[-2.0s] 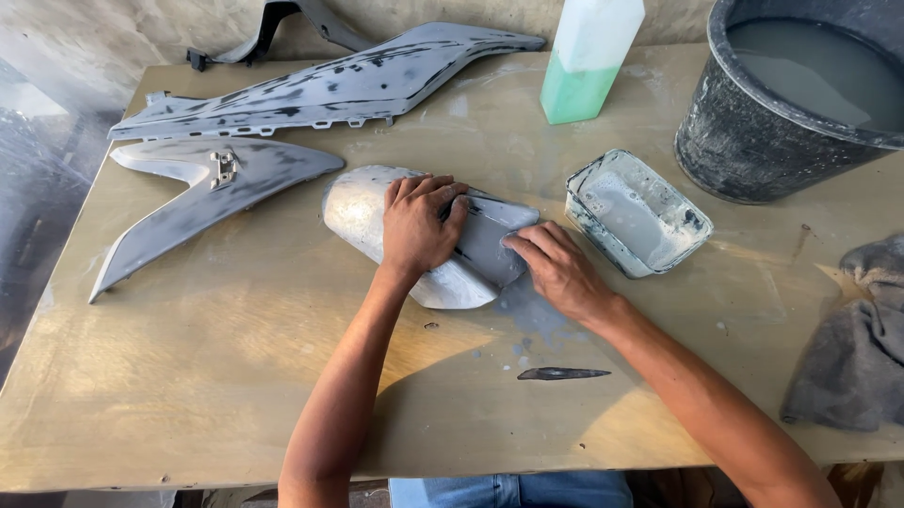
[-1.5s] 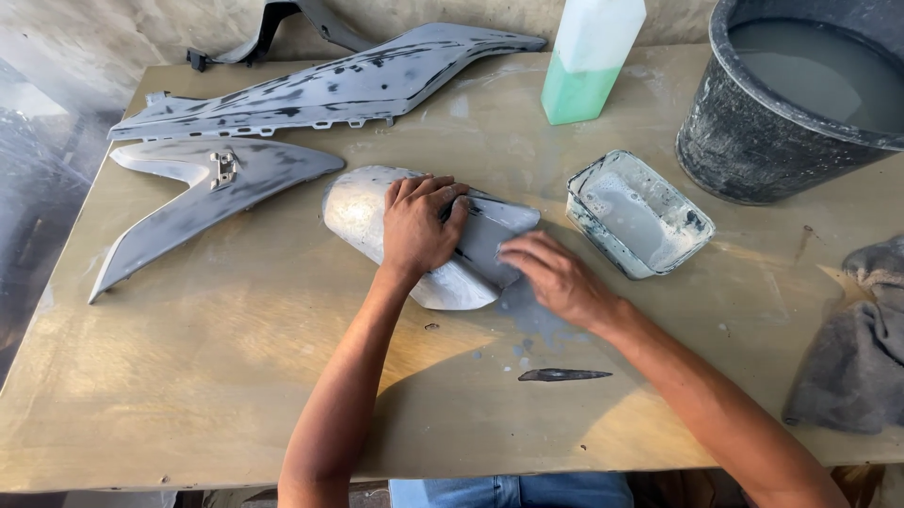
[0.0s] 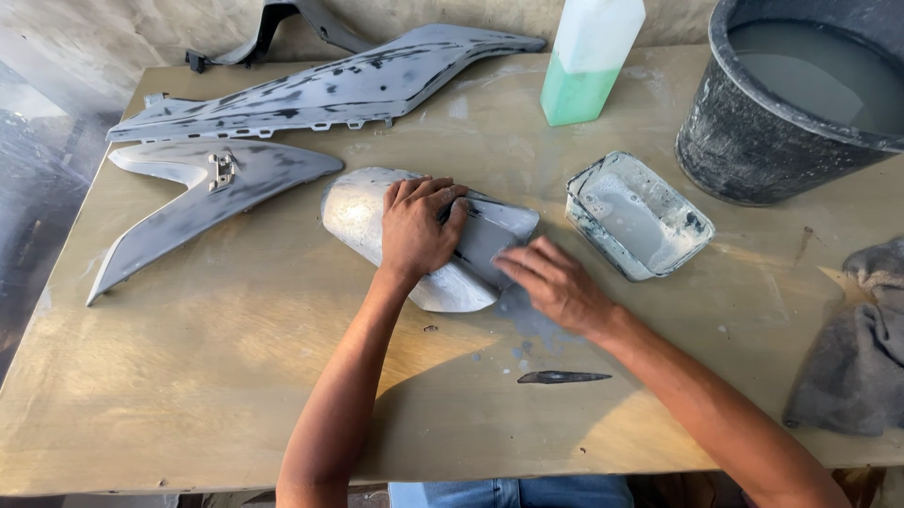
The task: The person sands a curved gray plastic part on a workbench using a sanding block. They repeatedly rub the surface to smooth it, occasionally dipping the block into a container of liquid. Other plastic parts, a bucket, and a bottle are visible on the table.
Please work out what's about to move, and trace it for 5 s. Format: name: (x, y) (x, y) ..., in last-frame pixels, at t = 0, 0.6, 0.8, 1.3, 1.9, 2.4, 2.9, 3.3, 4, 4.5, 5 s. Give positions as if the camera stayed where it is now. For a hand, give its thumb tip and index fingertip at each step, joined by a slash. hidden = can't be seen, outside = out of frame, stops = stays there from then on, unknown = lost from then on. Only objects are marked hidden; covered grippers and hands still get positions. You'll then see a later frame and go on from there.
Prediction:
small gray sanding piece: hidden (502, 259) hidden hidden hidden hidden hidden (508, 239) (503, 238) (500, 260) (502, 241)
right hand: (519, 268)/(500, 263) (518, 273)/(499, 271) (523, 267)/(503, 263) (522, 265)/(500, 261) (519, 272)/(499, 266) (525, 269)/(500, 256) (531, 263)/(505, 257) (529, 253)/(506, 243) (525, 259)/(500, 244) (516, 279)/(491, 275) (524, 255)/(501, 244)

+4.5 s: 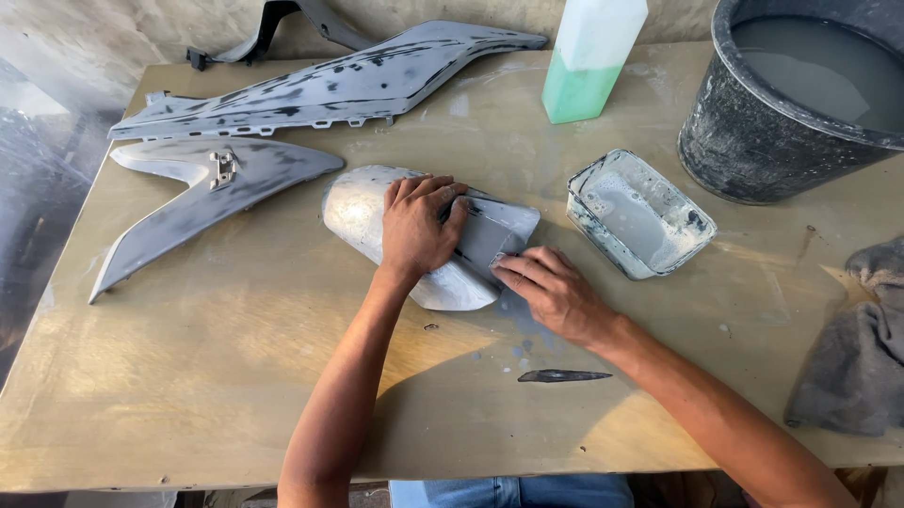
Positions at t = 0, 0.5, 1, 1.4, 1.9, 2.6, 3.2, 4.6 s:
small gray sanding piece: (501, 258) (504, 239) (501, 249) (499, 258) (506, 236) (502, 234) (504, 258) (503, 250)
right hand: (518, 277)/(492, 273) (526, 254)/(503, 242) (522, 277)/(496, 272) (522, 278)/(495, 272) (532, 257)/(504, 241) (528, 257)/(498, 241) (533, 288)/(499, 273) (536, 285)/(497, 261)

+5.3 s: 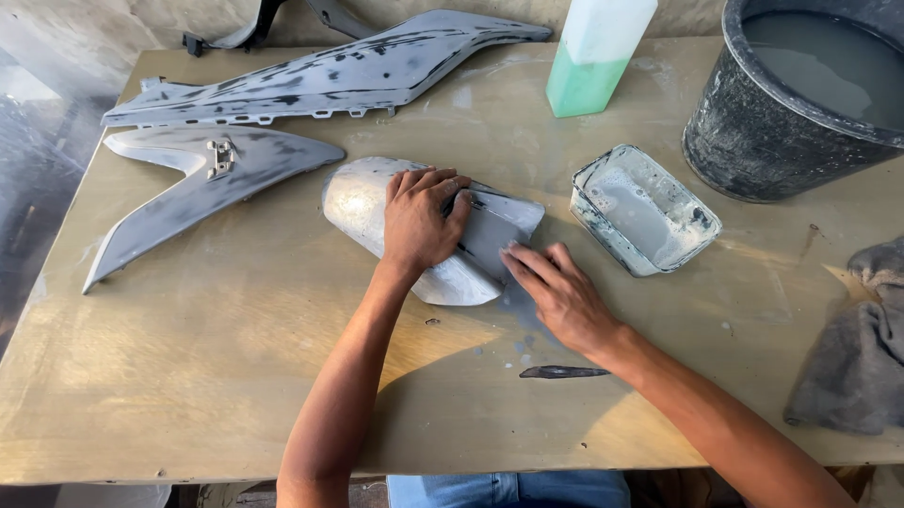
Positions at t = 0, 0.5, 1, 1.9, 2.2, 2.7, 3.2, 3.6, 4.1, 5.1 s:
small gray sanding piece: (508, 248) (512, 251) (516, 251) (504, 235) (503, 230) (515, 235) (519, 256) (524, 263) (512, 257) (501, 251)
right hand: (543, 284)/(502, 257) (551, 290)/(503, 266) (559, 296)/(509, 266) (547, 284)/(497, 250) (547, 277)/(494, 241) (557, 282)/(508, 245) (553, 299)/(497, 270) (531, 318)/(500, 278) (520, 329)/(491, 273) (516, 319)/(486, 269)

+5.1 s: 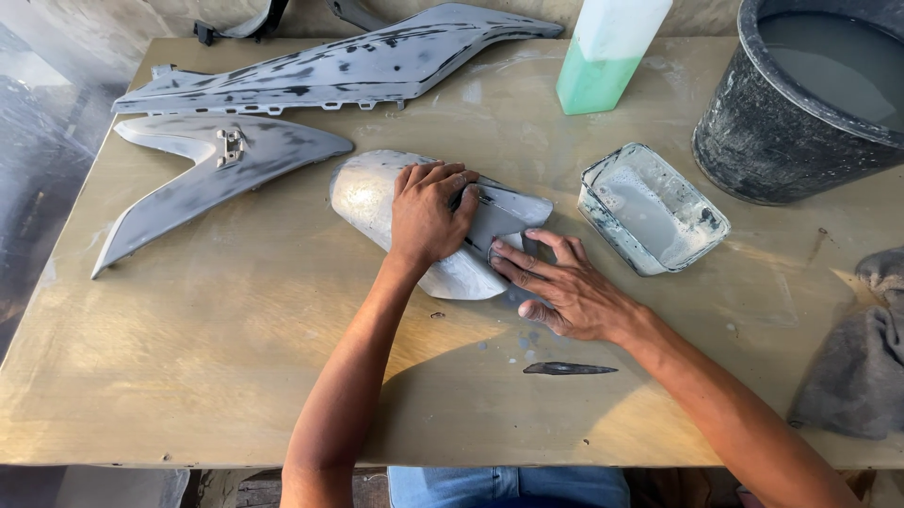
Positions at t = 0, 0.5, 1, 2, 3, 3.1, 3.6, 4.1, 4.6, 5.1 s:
small gray sanding piece: (507, 244) (511, 246) (524, 245) (526, 253) (524, 256) (515, 252) (528, 268) (512, 267) stops
right hand: (521, 313)/(491, 263) (521, 317)/(495, 261) (531, 319)/(507, 261) (537, 328)/(510, 273) (536, 311)/(510, 273) (526, 300)/(496, 268) (522, 274)/(529, 246) (507, 267)/(516, 258) (508, 265)/(527, 235) (508, 266)/(530, 225)

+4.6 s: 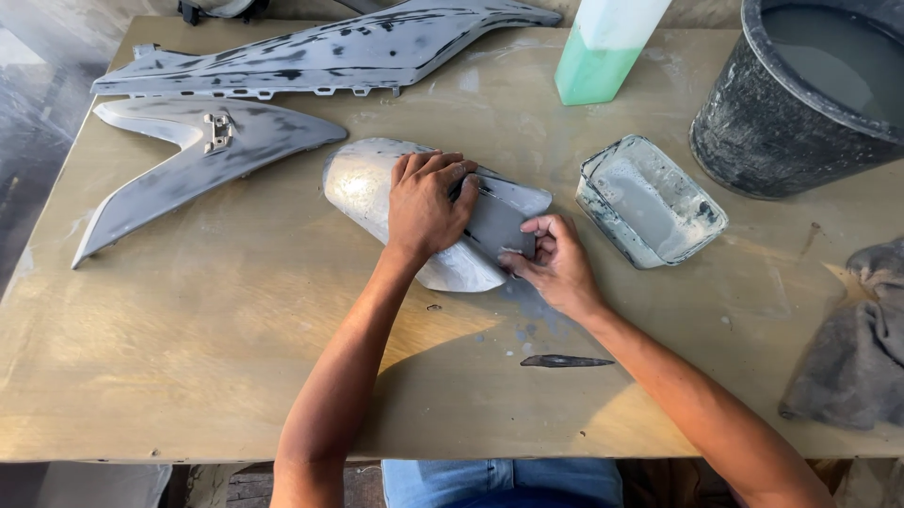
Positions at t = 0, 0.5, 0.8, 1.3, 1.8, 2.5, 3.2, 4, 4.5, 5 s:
small gray sanding piece: (511, 254) (512, 255) (520, 263) (519, 262) (510, 254) (519, 260) (514, 257) (510, 255) (524, 246) (525, 241)
right hand: (505, 258)/(525, 228) (506, 260)/(528, 218) (511, 265)/(525, 217) (507, 265)/(522, 217) (505, 262)/(522, 219) (507, 266)/(521, 219) (506, 262)/(520, 218) (503, 259)/(521, 220) (518, 246)/(525, 216) (520, 243)/(528, 213)

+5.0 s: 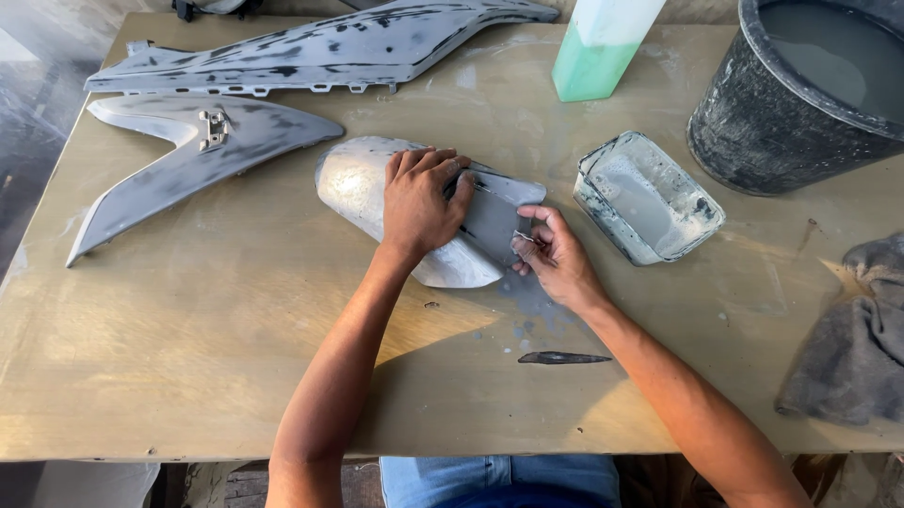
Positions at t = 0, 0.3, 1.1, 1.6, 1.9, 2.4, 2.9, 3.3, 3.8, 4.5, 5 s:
curved gray plastic fender part: (428, 210) (428, 209) (430, 209) (428, 205) (432, 201) (448, 198) (464, 191) stops
small gray sanding piece: (521, 238) (525, 236) (515, 251) (509, 263) (494, 265) (489, 265) (505, 268) (506, 268) (513, 281) (492, 248) (489, 249)
left hand: (469, 179)/(469, 164) (468, 178)/(469, 162) (470, 181)/(472, 171) (474, 178)/(472, 174) (476, 174)/(471, 178) (458, 155)/(452, 142) (482, 174)/(473, 136) (476, 188)/(474, 139) (474, 184)/(483, 143) stops
right hand: (516, 241)/(524, 210) (520, 236)/(529, 211) (507, 258)/(539, 203) (495, 270)/(526, 182) (481, 272)/(526, 194) (477, 270)/(526, 192) (490, 272)/(536, 209) (495, 269)/(514, 258) (512, 279)/(523, 268) (489, 243)/(504, 244) (499, 261)/(489, 238)

